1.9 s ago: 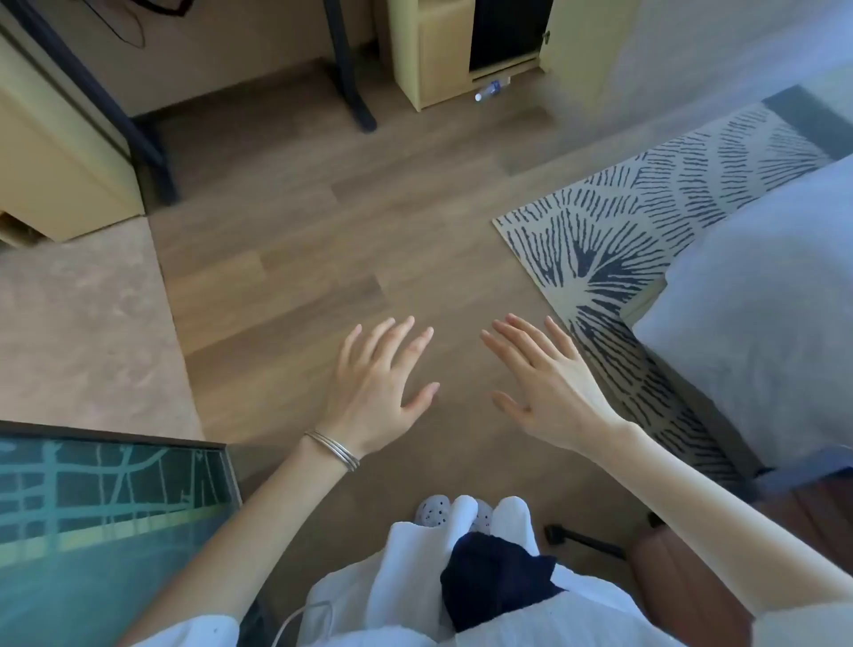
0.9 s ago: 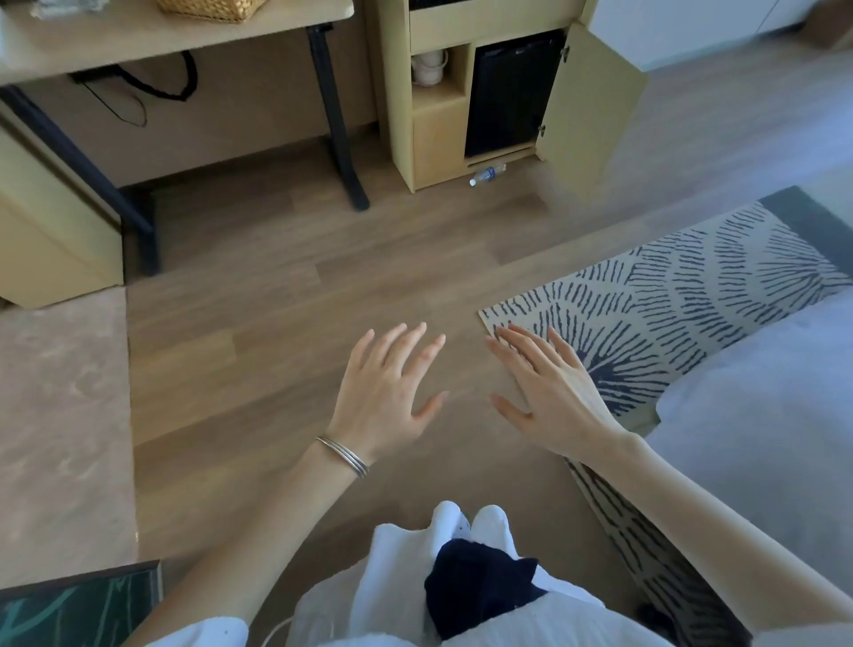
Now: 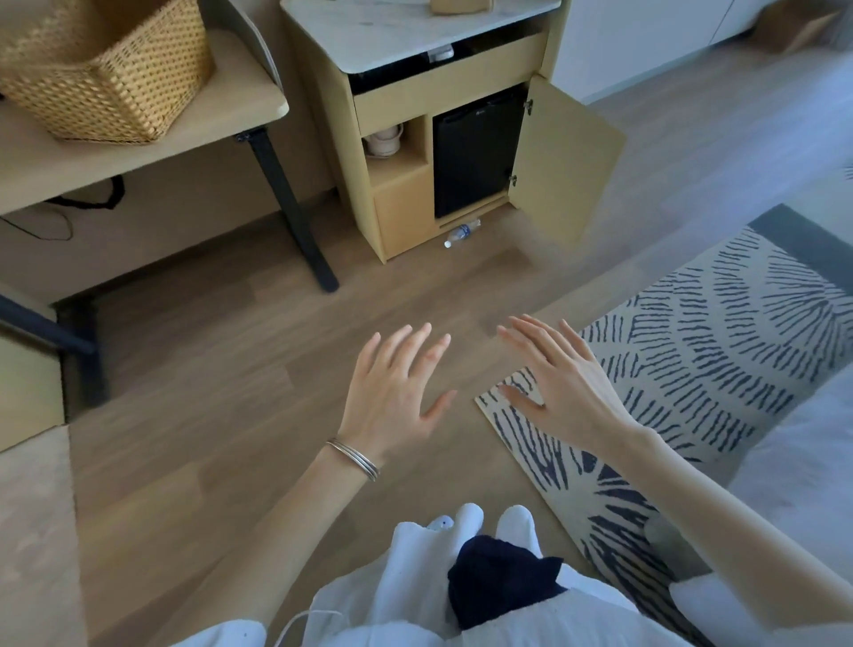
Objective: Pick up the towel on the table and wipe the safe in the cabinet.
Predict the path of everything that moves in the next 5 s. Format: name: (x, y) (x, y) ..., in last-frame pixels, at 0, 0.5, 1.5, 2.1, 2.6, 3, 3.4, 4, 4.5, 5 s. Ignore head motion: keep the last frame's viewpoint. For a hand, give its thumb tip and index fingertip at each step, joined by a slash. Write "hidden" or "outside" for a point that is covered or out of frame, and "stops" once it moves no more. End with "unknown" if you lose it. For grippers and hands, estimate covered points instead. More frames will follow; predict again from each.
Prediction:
tan towel: (460, 5) (460, 5) (460, 5) (460, 5) (460, 5) (460, 5) (460, 5) (460, 5) (454, 15) (490, 12)
left hand: (448, 386)/(437, 338) (469, 265)/(458, 236) (474, 89)/(464, 78) (466, 46)/(459, 37) (475, 7)/(465, 2) (464, 1)/(454, 1) outside (440, 5)/(435, 0) (438, 5)/(436, 1) (472, 11)/(472, 11)
right hand: (502, 383)/(503, 329) (511, 265)/(509, 230) (502, 83)/(501, 62) (490, 37)/(489, 19) (497, 3)/outside outside outside outside (447, 4)/outside outside

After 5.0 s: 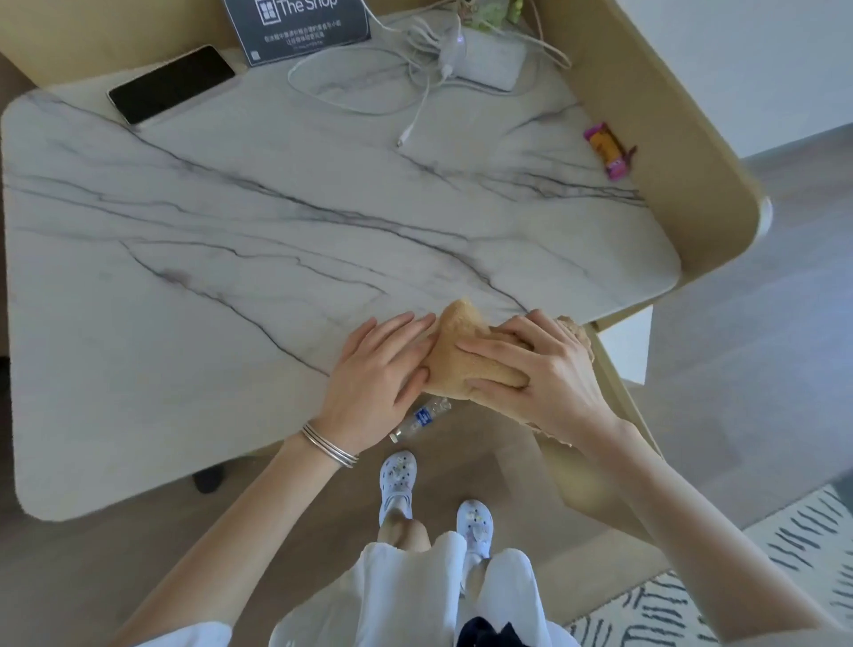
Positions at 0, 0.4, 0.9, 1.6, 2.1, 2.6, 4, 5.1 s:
tan towel: (477, 360) (563, 455) (498, 452) (461, 413) (441, 399) (434, 386) (421, 374) (422, 379)
left hand: (424, 364)/(433, 332) (479, 475)/(479, 432) (441, 469)/(436, 440) (415, 417)/(414, 396) (379, 390)/(385, 373) (378, 388)/(385, 372) (370, 390)/(377, 375) (383, 386)/(389, 369)
right hand: (468, 366)/(464, 335) (580, 457)/(571, 443) (499, 452)/(499, 440) (462, 418)/(461, 407) (448, 407)/(448, 392) (442, 388)/(432, 380) (417, 373)/(426, 367) (414, 378)/(421, 375)

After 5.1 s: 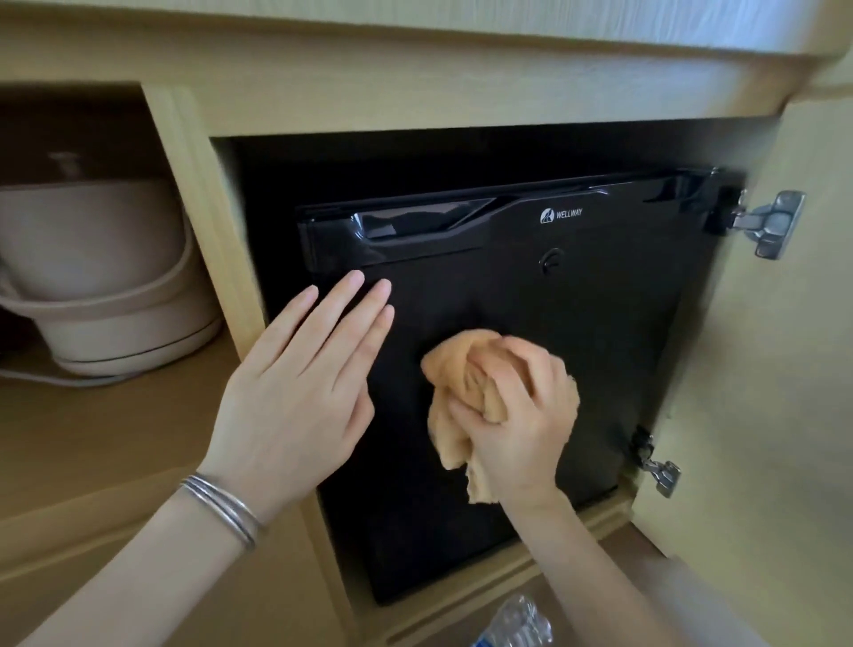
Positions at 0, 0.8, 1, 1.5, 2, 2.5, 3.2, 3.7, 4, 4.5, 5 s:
tan towel: (473, 394) (545, 303) (553, 327) (553, 402) (617, 389) (608, 354) (596, 399) (581, 471) (531, 375) (487, 509) (507, 469)
left hand: (357, 359)/(375, 292) (412, 344)/(430, 284) (444, 342)/(463, 280) (477, 321)/(498, 256) (501, 322)/(523, 260) (506, 322)/(526, 259) (496, 338)/(518, 277) (384, 453)/(399, 383) (379, 454)/(395, 384) (359, 468)/(380, 395) (361, 475)/(373, 402)
right hand: (449, 385)/(468, 350) (539, 271)/(560, 243) (557, 298)/(574, 271) (539, 388)/(546, 355) (607, 372)/(613, 343) (602, 329)/(612, 302) (592, 374)/(613, 353) (582, 441)/(610, 420) (533, 345)/(558, 323) (479, 496)/(498, 468) (496, 451)/(518, 427)

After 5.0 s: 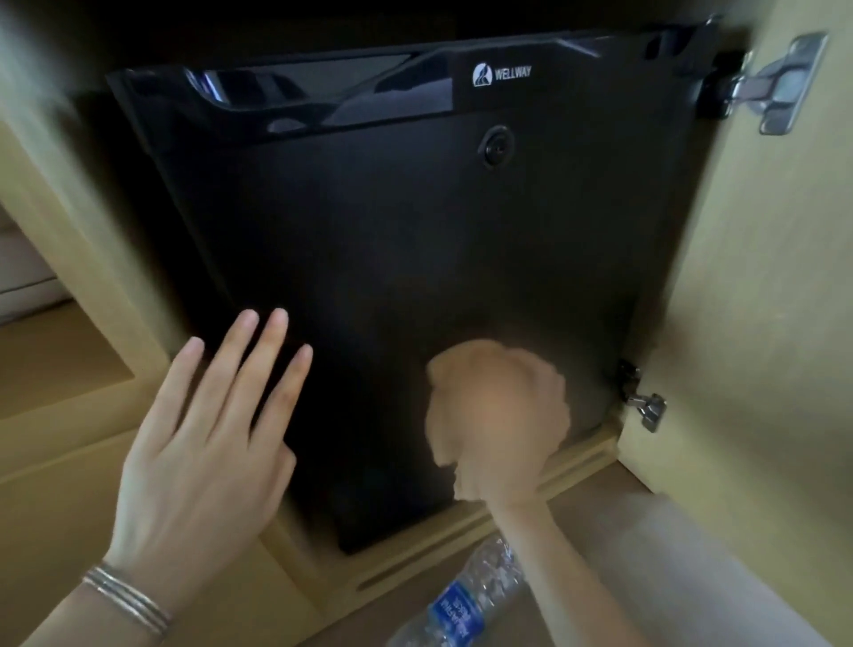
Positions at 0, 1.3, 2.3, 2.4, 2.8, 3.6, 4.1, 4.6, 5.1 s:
tan towel: (464, 407) (561, 410) (474, 524) (464, 530) (477, 322) (448, 275) (625, 540) hidden hidden
left hand: (274, 418)/(288, 334) (332, 489)/(347, 422) (285, 508)/(307, 428) (294, 509)/(316, 428) (353, 430)/(371, 355) (354, 424)/(374, 354) (403, 545)/(412, 469) unknown
right hand: (452, 389)/(476, 360) (578, 374)/(601, 365) (396, 543)/(389, 540) (449, 525)/(441, 498) (462, 300)/(473, 262) (422, 267)/(418, 233) (607, 518)/(588, 475) unknown

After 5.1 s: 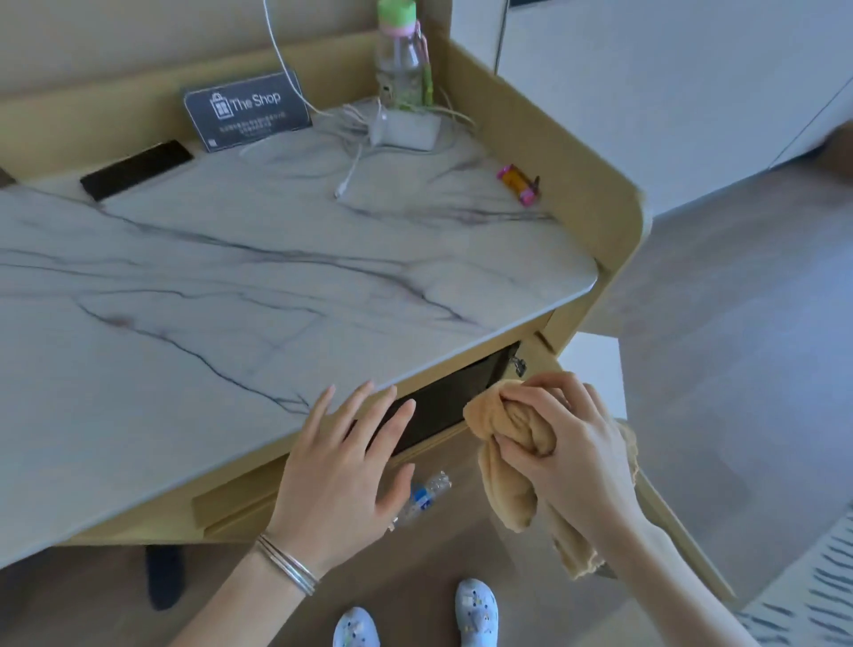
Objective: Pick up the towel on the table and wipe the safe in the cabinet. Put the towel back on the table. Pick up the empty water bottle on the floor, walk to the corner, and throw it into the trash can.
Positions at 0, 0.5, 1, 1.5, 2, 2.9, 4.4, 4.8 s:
tan towel: (517, 460) (474, 365) (398, 319) (395, 294) (381, 263) stops
empty clear water bottle with blue label: (420, 499) (420, 499) (420, 499) (420, 499) (420, 499) (420, 499) (434, 509) (453, 489)
left hand: (403, 463)/(400, 409) (373, 379)/(353, 336) (287, 311)/(285, 291) (309, 285)/(310, 255) (393, 372)/(380, 321) (411, 515)/(402, 485) (398, 523)/(390, 506) (408, 503)/(402, 482)
right hand: (503, 430)/(499, 396) (453, 311)/(447, 273) (340, 245)/(347, 219) (383, 231)/(396, 203) (498, 336)/(492, 281) (465, 499)/(465, 470) (430, 524)/(434, 502) (448, 500)/(457, 478)

